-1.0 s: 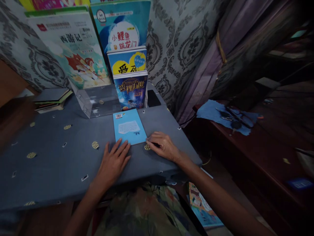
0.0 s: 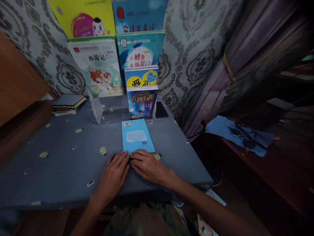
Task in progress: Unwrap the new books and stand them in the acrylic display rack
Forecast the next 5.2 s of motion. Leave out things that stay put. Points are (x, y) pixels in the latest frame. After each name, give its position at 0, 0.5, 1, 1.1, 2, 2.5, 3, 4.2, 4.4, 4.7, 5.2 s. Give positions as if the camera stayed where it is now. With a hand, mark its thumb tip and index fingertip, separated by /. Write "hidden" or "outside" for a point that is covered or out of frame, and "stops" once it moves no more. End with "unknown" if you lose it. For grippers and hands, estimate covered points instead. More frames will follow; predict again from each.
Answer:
small light-blue paperback with a girl on the cover: (137, 136) (138, 138) (139, 135) (138, 134) (137, 114) (141, 142) stops
left hand: (127, 165)/(131, 156) (123, 142)/(124, 135) (129, 128)/(129, 123) (127, 125)/(127, 122) (121, 116)/(123, 110) (123, 155)/(137, 152) (126, 141)/(132, 136) (127, 132)/(130, 126) (128, 131)/(132, 126) (129, 130)/(131, 128) (131, 130)/(134, 127)
right hand: (131, 164)/(131, 166) (137, 155)/(134, 156) (147, 134)/(143, 128) (148, 132)/(144, 127) (151, 120)/(148, 118) (155, 143)/(147, 142) (152, 143)/(143, 142) (131, 133)/(129, 127) (131, 133)/(130, 127) (133, 134)/(131, 127) (143, 132)/(141, 126)

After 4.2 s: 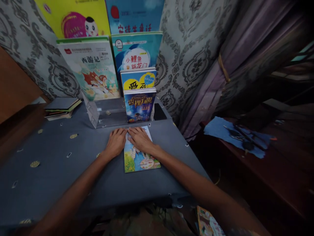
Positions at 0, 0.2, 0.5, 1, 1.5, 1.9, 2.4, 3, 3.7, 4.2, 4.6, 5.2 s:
left hand: (124, 136)/(128, 130) (126, 136)/(129, 130) (127, 135)/(129, 132) (128, 134)/(132, 131) (132, 134)/(135, 131) (136, 135)/(136, 133) (140, 131)/(147, 127) (139, 133)/(149, 129) (141, 136)/(150, 135) (141, 142)/(154, 144) (142, 146)/(155, 149) (147, 157)/(158, 158)
right hand: (128, 138)/(127, 131) (129, 138)/(128, 131) (131, 138)/(129, 131) (141, 136)/(139, 130) (145, 137)/(142, 130) (145, 137)/(143, 131) (148, 138)/(144, 132) (151, 142)/(146, 139) (153, 146)/(147, 143) (155, 151)/(150, 153) (157, 155)/(152, 155) (161, 163)/(156, 165)

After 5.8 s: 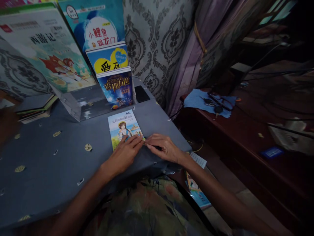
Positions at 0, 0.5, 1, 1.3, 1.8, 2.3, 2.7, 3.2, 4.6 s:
small light-blue paperback with a girl on the cover: (126, 130) (126, 130) (126, 130) (124, 130) (114, 129) (114, 130) (115, 129) (115, 130) (123, 129)
left hand: (131, 150)/(144, 143) (128, 160)/(137, 147) (120, 164)/(126, 152) (117, 159)/(121, 150) (107, 143)/(106, 141) (131, 123)/(126, 120) (132, 119)/(128, 120) (131, 118)/(128, 120) (118, 133)/(117, 128)
right hand: (147, 146)/(144, 150) (143, 152)/(140, 153) (138, 155)/(134, 156) (137, 150)/(134, 151) (120, 164)/(120, 167) (134, 113)/(131, 113) (135, 106)/(130, 105) (136, 105)/(130, 105) (129, 115)/(124, 113)

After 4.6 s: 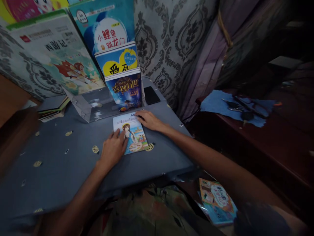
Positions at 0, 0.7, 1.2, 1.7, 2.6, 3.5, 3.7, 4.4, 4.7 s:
left hand: (125, 138)/(124, 132) (144, 148)/(145, 141) (143, 148)/(145, 141) (143, 149)/(145, 141) (131, 152)/(134, 143) (122, 132)/(118, 123) (122, 132)/(118, 124) (124, 127)/(123, 121) (124, 128)/(122, 121)
right hand: (137, 118)/(132, 116) (140, 128)/(136, 125) (150, 141)/(144, 141) (148, 149)/(145, 152) (147, 149)/(145, 152) (130, 130)/(131, 121) (131, 130)/(132, 121) (127, 126)/(128, 118) (127, 126)/(130, 117)

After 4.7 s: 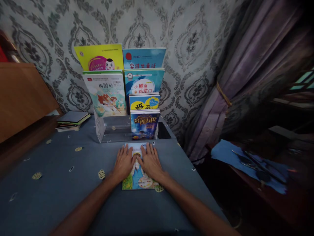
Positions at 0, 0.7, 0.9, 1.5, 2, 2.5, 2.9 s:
small light-blue paperback with a girl on the cover: (139, 166) (139, 164) (136, 163) (133, 153) stops
left hand: (134, 156)/(133, 148) (130, 149)/(129, 146) (126, 146)/(126, 143) (124, 148)/(122, 140) (127, 153)/(120, 140) (128, 153)/(119, 146) (126, 153)/(119, 143)
right hand: (137, 156)/(141, 146) (140, 153)/(144, 143) (142, 150)/(145, 141) (141, 156)/(139, 153) (143, 159)/(140, 155) stops

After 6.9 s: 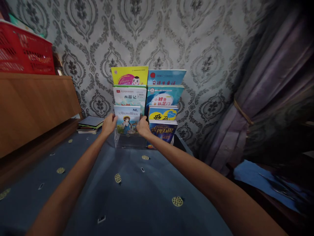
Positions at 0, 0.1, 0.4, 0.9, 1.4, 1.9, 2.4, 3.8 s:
left hand: (116, 117)/(116, 118) (116, 116)/(116, 118) (116, 115)/(115, 116) (115, 115)/(115, 117) (115, 113)/(116, 117) (115, 113)/(116, 116) (115, 113)/(116, 116) (99, 132)/(97, 128)
right hand: (138, 124)/(139, 119) (138, 124)/(139, 119) (138, 126)/(137, 121) (137, 128)/(136, 122) (137, 125)/(136, 123) (137, 126)/(135, 123) (137, 128)/(135, 124) (127, 169)/(122, 164)

